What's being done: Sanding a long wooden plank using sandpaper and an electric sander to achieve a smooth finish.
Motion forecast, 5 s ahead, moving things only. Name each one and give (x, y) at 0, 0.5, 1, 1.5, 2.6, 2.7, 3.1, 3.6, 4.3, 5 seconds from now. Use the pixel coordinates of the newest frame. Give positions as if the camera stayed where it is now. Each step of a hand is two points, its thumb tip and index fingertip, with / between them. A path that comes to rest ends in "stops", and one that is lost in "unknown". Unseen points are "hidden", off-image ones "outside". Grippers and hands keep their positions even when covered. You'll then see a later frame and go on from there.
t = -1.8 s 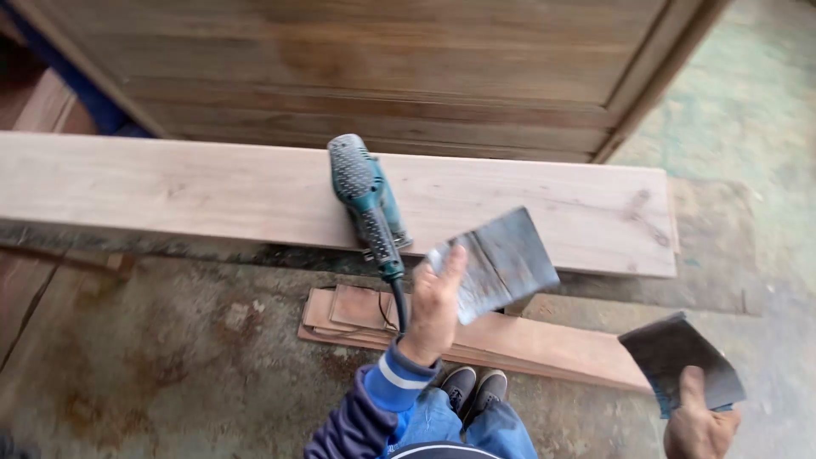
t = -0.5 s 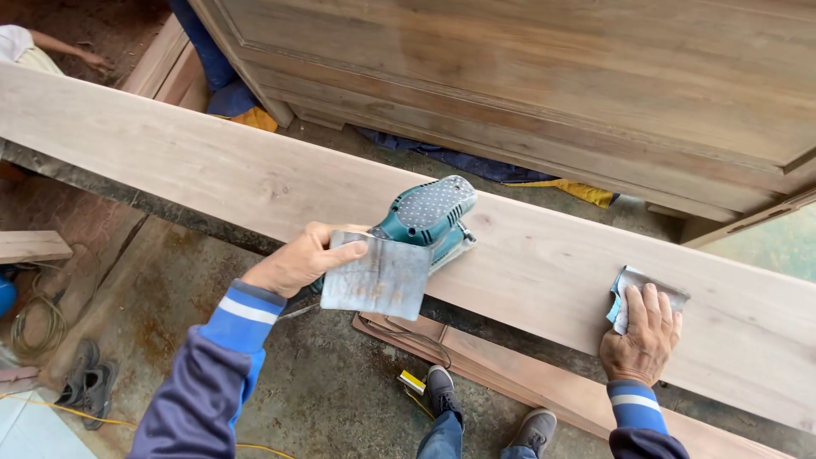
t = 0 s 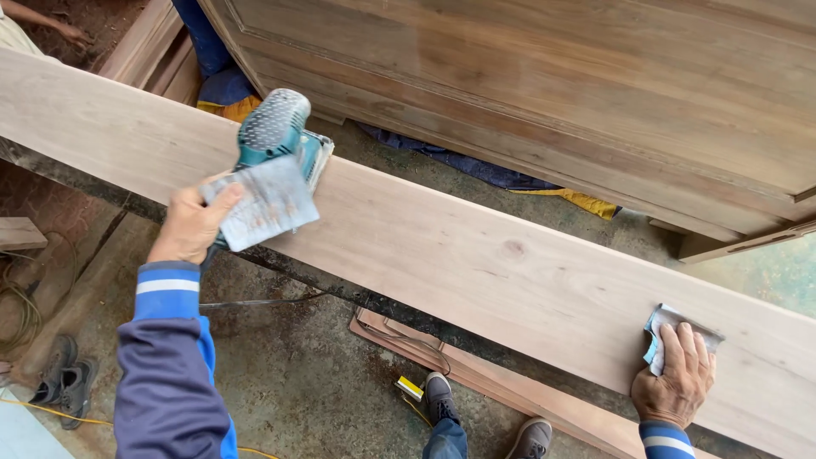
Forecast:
teal electric sander: (278, 143) (261, 172) stops
flat grey sandpaper sheet: (261, 201) (248, 219) (325, 221) (321, 215) (322, 217) (322, 214) (321, 214) (321, 216) (321, 216) (359, 230)
folded blue-grey sandpaper: (680, 337) (680, 337) (506, 285) (505, 289) (441, 266) (491, 282) (382, 244) (370, 232) (431, 234) (593, 291)
left hand: (238, 194)/(248, 182) (238, 221)/(233, 200) (352, 235)/(341, 213) (340, 228)/(329, 207) (341, 230)/(329, 209) (341, 228)/(329, 208) (340, 229)/(328, 208) (341, 231)/(329, 209) (341, 232)/(331, 211) (404, 249)/(377, 220)
right hand: (660, 344)/(661, 331) (660, 350)/(667, 331) (509, 302)/(493, 273) (499, 293)/(476, 274) (450, 278)/(424, 259) (488, 294)/(462, 275) (404, 259)/(377, 238) (390, 248)/(363, 224) (442, 255)/(419, 227) (584, 321)/(577, 285)

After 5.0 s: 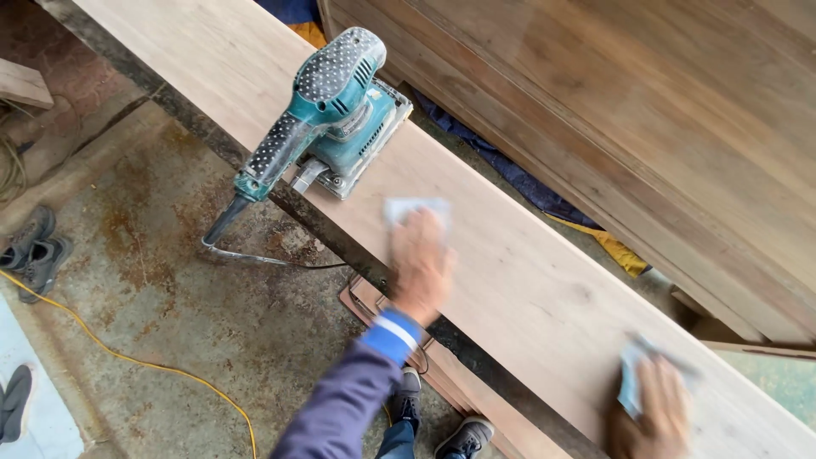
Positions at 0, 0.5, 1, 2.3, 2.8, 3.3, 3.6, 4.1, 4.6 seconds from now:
flat grey sandpaper sheet: (417, 219) (417, 221) (390, 209) (521, 194) (433, 170) (389, 192) (390, 194) (386, 191) (388, 185)
folded blue-grey sandpaper: (653, 371) (716, 419) (714, 416) (714, 413) (707, 412) (494, 215) (484, 194) (438, 158) (629, 302)
left hand: (459, 256)/(441, 215) (455, 249)/(446, 218) (428, 229)/(414, 200) (554, 231)/(540, 191) (464, 197)/(453, 160) (414, 215)/(399, 187) stops
right hand: (629, 398)/(637, 358) (694, 447)/(702, 412) (691, 445)/(700, 410) (692, 429)/(700, 409) (674, 437)/(693, 403) (488, 251)/(483, 205) (492, 222)/(474, 187) (441, 184)/(428, 152) (616, 323)/(605, 283)

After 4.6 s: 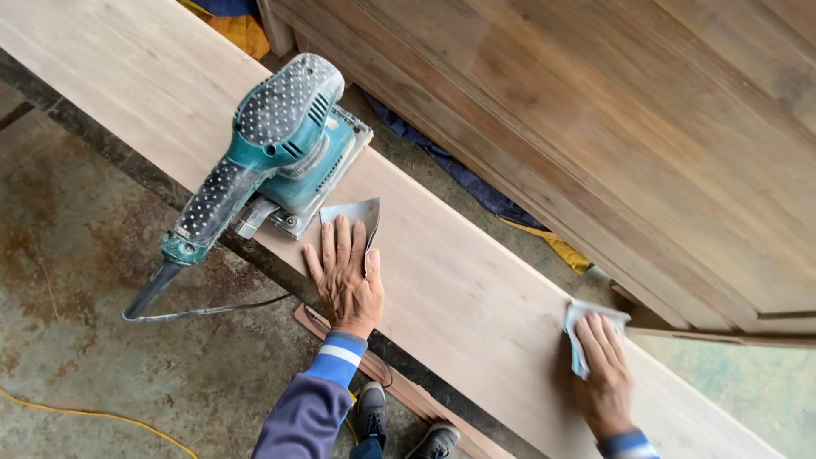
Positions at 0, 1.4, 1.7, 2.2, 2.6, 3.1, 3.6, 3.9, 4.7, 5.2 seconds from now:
flat grey sandpaper sheet: (349, 224) (340, 231) (343, 231) (344, 228) (345, 227) (350, 226) (410, 274) (488, 325) (374, 213) (376, 213)
folded blue-grey sandpaper: (594, 333) (412, 279) (473, 329) (417, 282) (429, 292) (509, 356) (619, 425) outside (436, 361) (431, 357)
left hand: (373, 253)/(358, 224) (357, 261)/(343, 227) (360, 259)/(346, 226) (360, 258)/(347, 225) (362, 257)/(350, 224) (367, 258)/(355, 224) (441, 311)/(433, 271) (482, 358)/(507, 330) (377, 240)/(383, 209) (376, 240)/(384, 211)
right hand: (582, 353)/(572, 316) (412, 296)/(395, 263) (481, 344)/(457, 316) (428, 308)/(411, 275) (433, 313)/(417, 280) (489, 369)/(489, 336) (599, 454)/(607, 413) outside/(644, 454) (430, 373)/(415, 342) (422, 368)/(405, 338)

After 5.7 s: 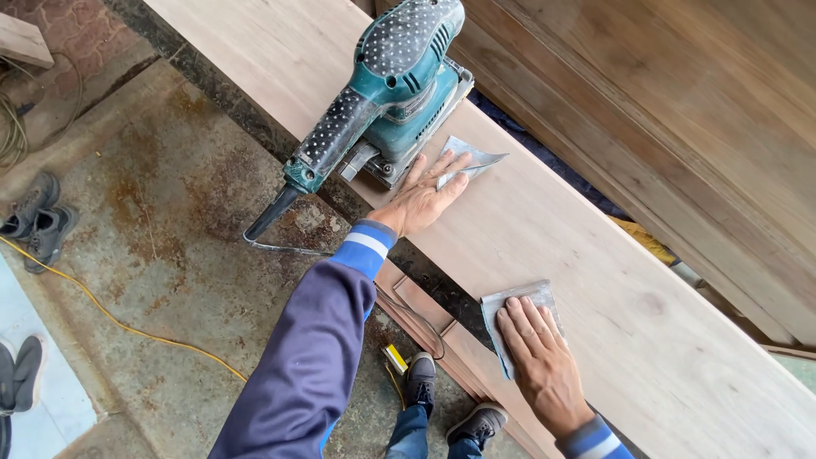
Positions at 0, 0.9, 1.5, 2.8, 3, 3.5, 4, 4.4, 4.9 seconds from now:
flat grey sandpaper sheet: (468, 163) (471, 162) (470, 166) (436, 182) (440, 183) (441, 178) (443, 181) (443, 185) (632, 352)
folded blue-grey sandpaper: (520, 321) (429, 237) (505, 318) (546, 302) (479, 223) (498, 255) (568, 303) (573, 271) hidden
left hand: (465, 178)/(466, 156) (479, 182)/(476, 164) (477, 201)/(480, 163) (442, 212)/(437, 178) (438, 213)/(435, 181) (443, 210)/(438, 177) (447, 210)/(442, 180) (450, 207)/(440, 176) (593, 368)/(622, 324)
right hand: (504, 334)/(494, 299) (416, 258)/(407, 223) (508, 339)/(497, 303) (540, 316)/(529, 281) (466, 265)/(459, 222) (493, 269)/(485, 237) (546, 315)/(543, 279) (576, 292)/(567, 256) unknown

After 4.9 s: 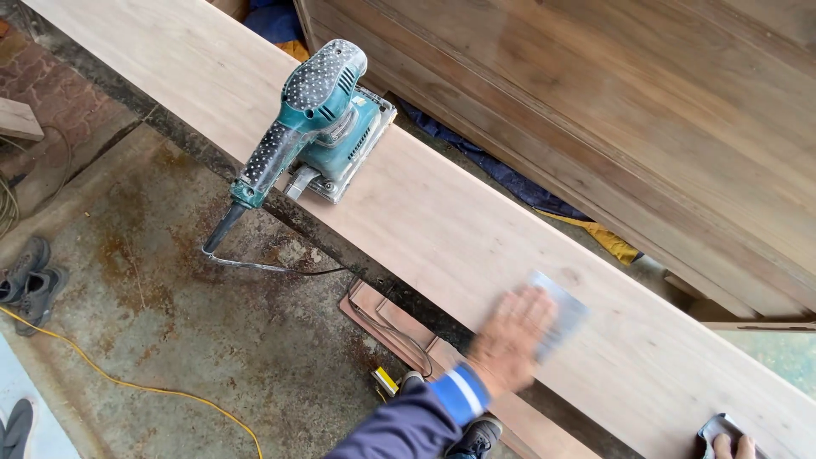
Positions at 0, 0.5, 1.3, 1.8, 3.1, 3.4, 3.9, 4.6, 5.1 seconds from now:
flat grey sandpaper sheet: (551, 314) (504, 297) (502, 321) (500, 328) (409, 208) (406, 199) (402, 198) (396, 189) (403, 200)
folded blue-grey sandpaper: hidden hidden (522, 238) (467, 238) (676, 379) (458, 254) (598, 366) (664, 435) outside
left hand: (523, 334)/(538, 290) (486, 329)/(502, 285) (484, 345)/(506, 315) (482, 349)/(507, 311) (413, 239)/(411, 206) (416, 227)/(409, 190) (415, 225)/(406, 190) (407, 216)/(400, 183) (405, 228)/(409, 190)

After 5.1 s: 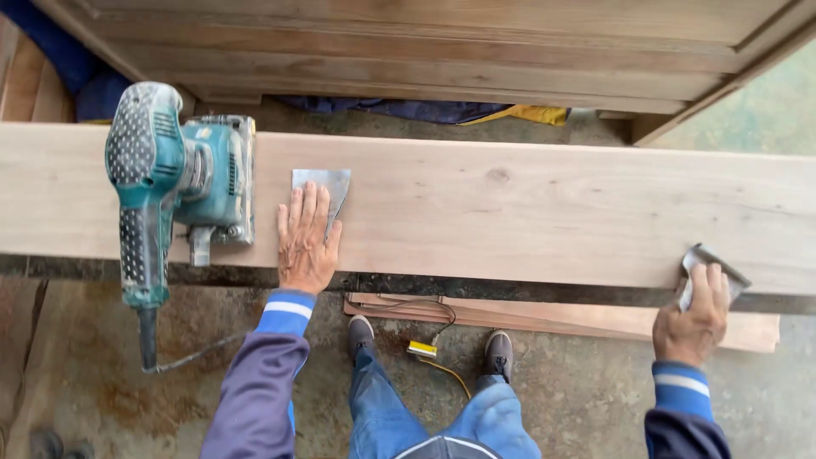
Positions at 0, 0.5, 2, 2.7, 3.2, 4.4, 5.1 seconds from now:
flat grey sandpaper sheet: (320, 199) (317, 191) (320, 188) (317, 191) (313, 191) (310, 191) (477, 159)
folded blue-grey sandpaper: (711, 275) (477, 255) (398, 259) (658, 254) (573, 217) (549, 178) (696, 239)
left hand: (339, 223)/(319, 187) (336, 223)/(325, 181) (340, 220)/(327, 177) (333, 226)/(323, 183) (329, 227)/(319, 189) (325, 228)/(315, 188) (477, 199)/(482, 145)
right hand: (673, 280)/(681, 268) (464, 262)/(471, 239) (407, 274)/(410, 245) (621, 250)/(634, 238) (557, 225)/(567, 202) (535, 193)/(539, 167) (668, 248)/(677, 239)

